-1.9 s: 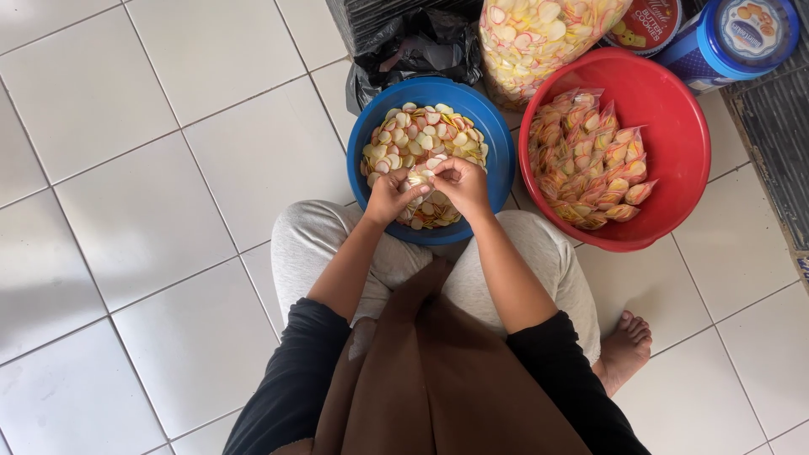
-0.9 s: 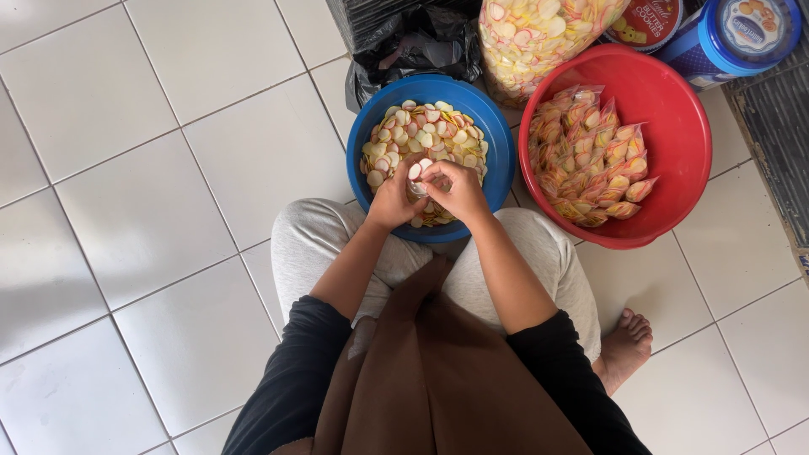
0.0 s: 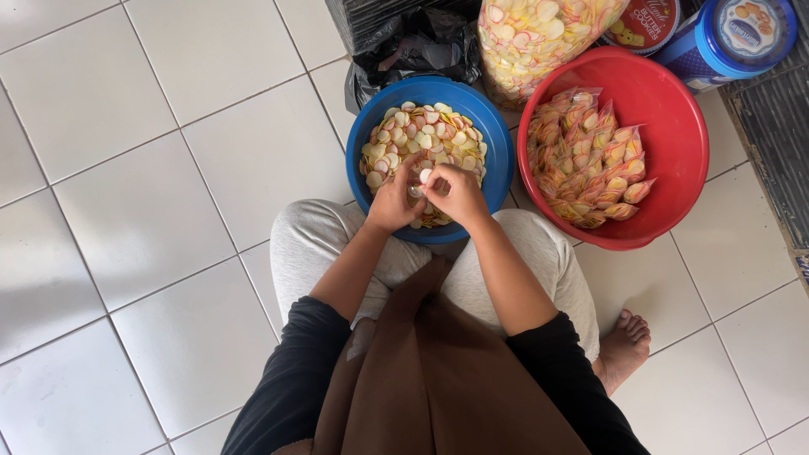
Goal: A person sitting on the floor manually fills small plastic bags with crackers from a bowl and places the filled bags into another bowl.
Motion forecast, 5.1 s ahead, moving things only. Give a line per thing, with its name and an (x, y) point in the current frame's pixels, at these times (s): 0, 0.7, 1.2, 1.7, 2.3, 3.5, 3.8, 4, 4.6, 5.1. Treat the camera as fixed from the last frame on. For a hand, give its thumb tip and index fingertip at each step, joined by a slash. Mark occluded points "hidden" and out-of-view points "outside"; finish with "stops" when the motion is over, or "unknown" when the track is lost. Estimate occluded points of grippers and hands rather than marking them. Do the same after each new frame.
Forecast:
small clear plastic cracker bag: (420, 182) (417, 189) (415, 190) (420, 182) (503, 155) hidden hidden hidden hidden hidden
small clear plastic cracker bag: hidden hidden hidden hidden hidden hidden hidden hidden (429, 110) (423, 172)
left hand: (425, 201)/(418, 153) (425, 201)/(416, 151) (419, 195)/(414, 146) (412, 175)/(412, 162) (498, 157)/(497, 154) (438, 105)/(434, 85) (468, 61)/(460, 61) (457, 53)/(456, 62) (425, 113)/(423, 101) (413, 168)/(406, 163)
right hand: (425, 187)/(427, 186) (422, 190)/(415, 187) (426, 194)/(415, 184) (431, 180)/(428, 174) (518, 142)/(518, 135) (444, 192)/(450, 155) (438, 210)/(437, 181) (437, 207)/(436, 180) (446, 221)/(436, 190) (443, 177)/(441, 171)

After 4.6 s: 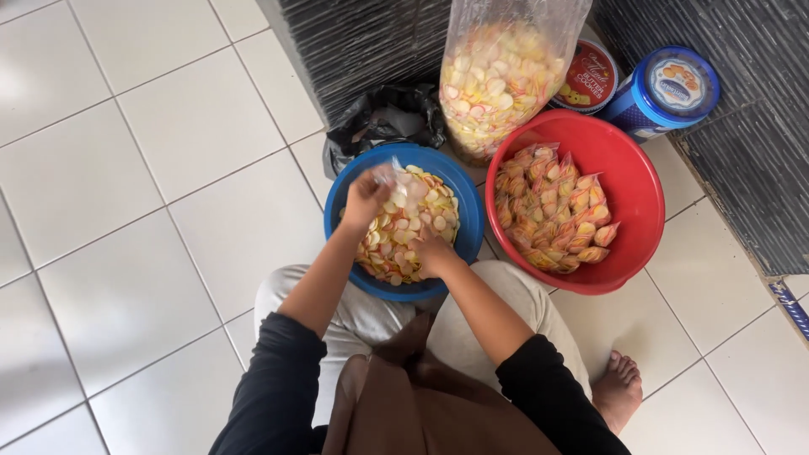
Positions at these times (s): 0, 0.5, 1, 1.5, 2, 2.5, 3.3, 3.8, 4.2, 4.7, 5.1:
small clear plastic cracker bag: (396, 181) (397, 235) (390, 227) (381, 239) (389, 235) (408, 247) (400, 245) (398, 243) (401, 240) (391, 240) (391, 240)
left hand: (391, 183)/(390, 173) (387, 232)/(380, 228) (387, 233)/(388, 233) (393, 232)/(384, 245) (357, 220)/(360, 220) (411, 268)/(410, 235) (407, 251)/(400, 227) (406, 248)/(399, 224) (404, 246)/(393, 223) (400, 240)/(384, 217) (402, 244)/(385, 214)
right hand: (424, 279)/(412, 249) (417, 238)/(415, 231) (401, 234)/(403, 234) (401, 232)/(399, 234) (410, 237)/(412, 234) (413, 242)/(414, 240) (411, 238)/(411, 232) (405, 245)/(403, 225) (415, 227)/(409, 221) (401, 273)/(402, 255) (417, 226)/(420, 209)

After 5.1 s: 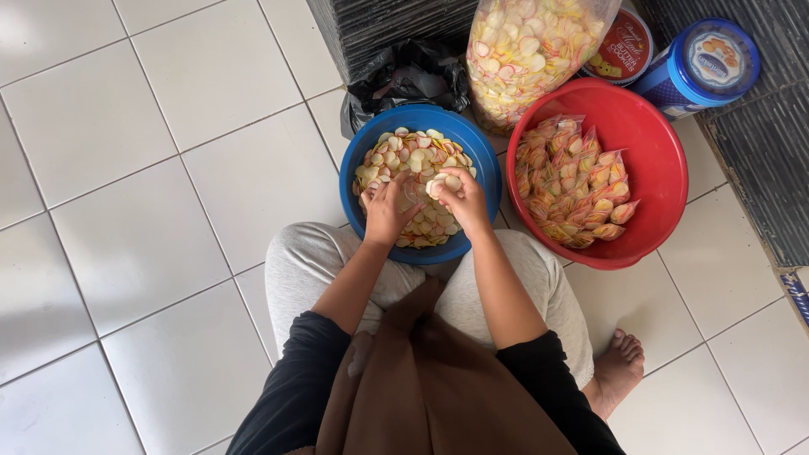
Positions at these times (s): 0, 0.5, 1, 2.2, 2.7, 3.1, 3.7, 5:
handful of round crackers: (442, 186) (433, 189) (427, 202) hidden hidden hidden hidden hidden
left hand: (421, 204)/(407, 171) (424, 212)/(413, 173) (423, 209)/(413, 173) (416, 194)/(396, 169) (430, 216)/(415, 176) (422, 210)/(412, 171) (427, 209)/(415, 171) (427, 205)/(425, 197)
right hand: (438, 186)/(442, 169) (426, 196)/(431, 176) (422, 197)/(424, 184) (421, 228)/(418, 204) (434, 188)/(436, 180) (436, 197)/(428, 195) (427, 194)/(430, 187) (435, 189)/(432, 184)

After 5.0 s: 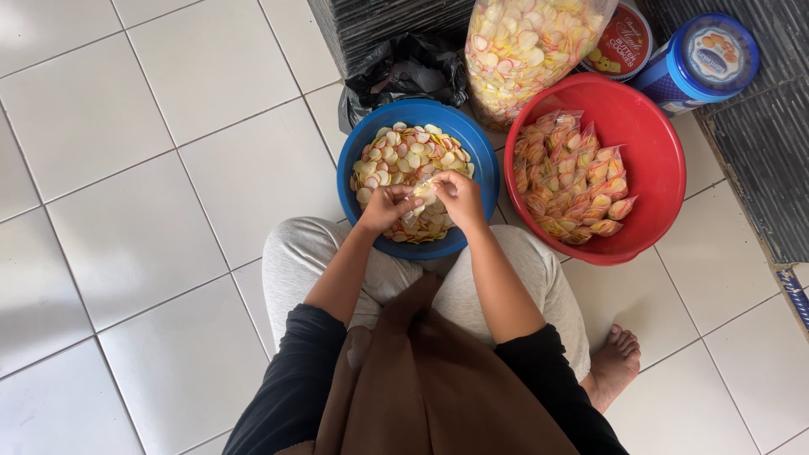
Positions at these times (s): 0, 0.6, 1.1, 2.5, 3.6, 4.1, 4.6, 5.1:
small clear plastic cracker bag: (421, 197) (415, 199) (413, 199) (400, 195) (407, 200) stops
left hand: (425, 199)/(423, 192) (426, 221)/(419, 174) (420, 215)/(411, 167) (409, 194)/(397, 156) (419, 213)/(410, 164) (419, 207)/(413, 166) (414, 201)/(421, 189) (415, 201)/(421, 189)
right hand: (433, 184)/(431, 179) (425, 195)/(419, 185) (430, 201)/(411, 189) (426, 229)/(423, 218) (413, 205)/(407, 202) (420, 201)/(408, 186) (425, 229)/(423, 223) (424, 226)/(424, 227)

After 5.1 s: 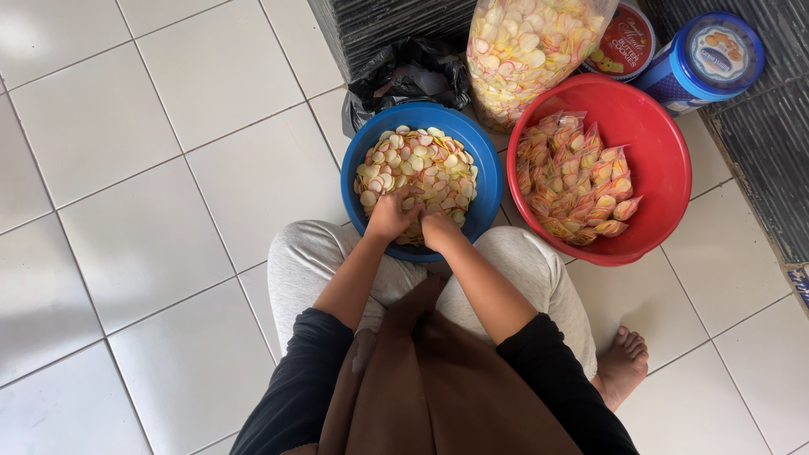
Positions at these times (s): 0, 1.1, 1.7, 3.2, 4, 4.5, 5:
small clear plastic cracker bag: (412, 202) (414, 201) (412, 202) (410, 203) (418, 192) (403, 193) (527, 146)
left hand: (417, 203)/(423, 192) (419, 210)/(419, 184) (423, 212)/(417, 194) (420, 212)/(417, 176) (430, 201)/(426, 190) (423, 202)/(412, 173) (418, 199)/(415, 174)
right hand: (427, 228)/(427, 230) (431, 190)/(430, 183) (416, 197)/(411, 188) (409, 207)/(405, 206) (434, 184)/(434, 175) (412, 195)/(408, 184) (539, 159)/(541, 153)

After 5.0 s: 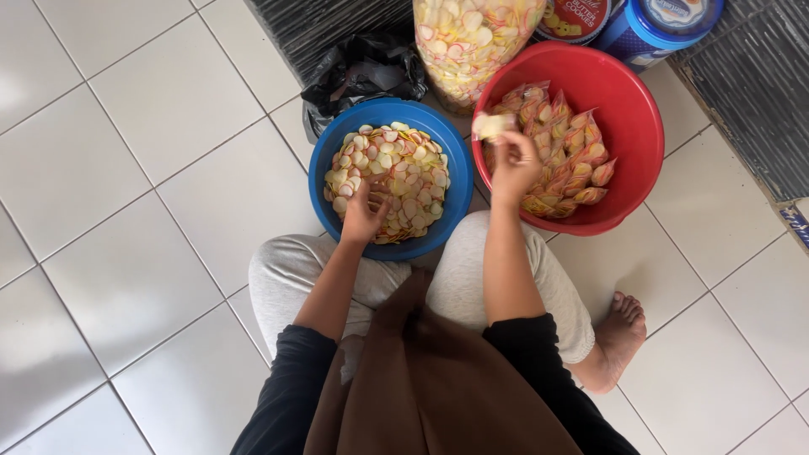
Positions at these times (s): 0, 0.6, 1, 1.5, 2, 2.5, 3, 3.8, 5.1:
small clear plastic cracker bag: (493, 126) (503, 133) (509, 135) stops
small clear plastic cracker bag: hidden hidden hidden hidden (379, 73) (365, 195) (380, 209) stops
left hand: (388, 199)/(381, 175) (390, 200)/(391, 186) (392, 177)/(393, 165) (405, 85)/(391, 79) (369, 69)/(359, 74) (377, 201)/(366, 185) (380, 199)/(382, 211) (391, 221)/(386, 189) (389, 216)/(384, 186)
right hand: (502, 140)/(502, 134) (498, 148)/(499, 139) (403, 190)/(401, 172) (406, 227)/(392, 199) (393, 203)/(392, 188) (394, 196)/(393, 188) (389, 206)/(387, 204) (393, 206)/(394, 200) (391, 204)/(384, 197)

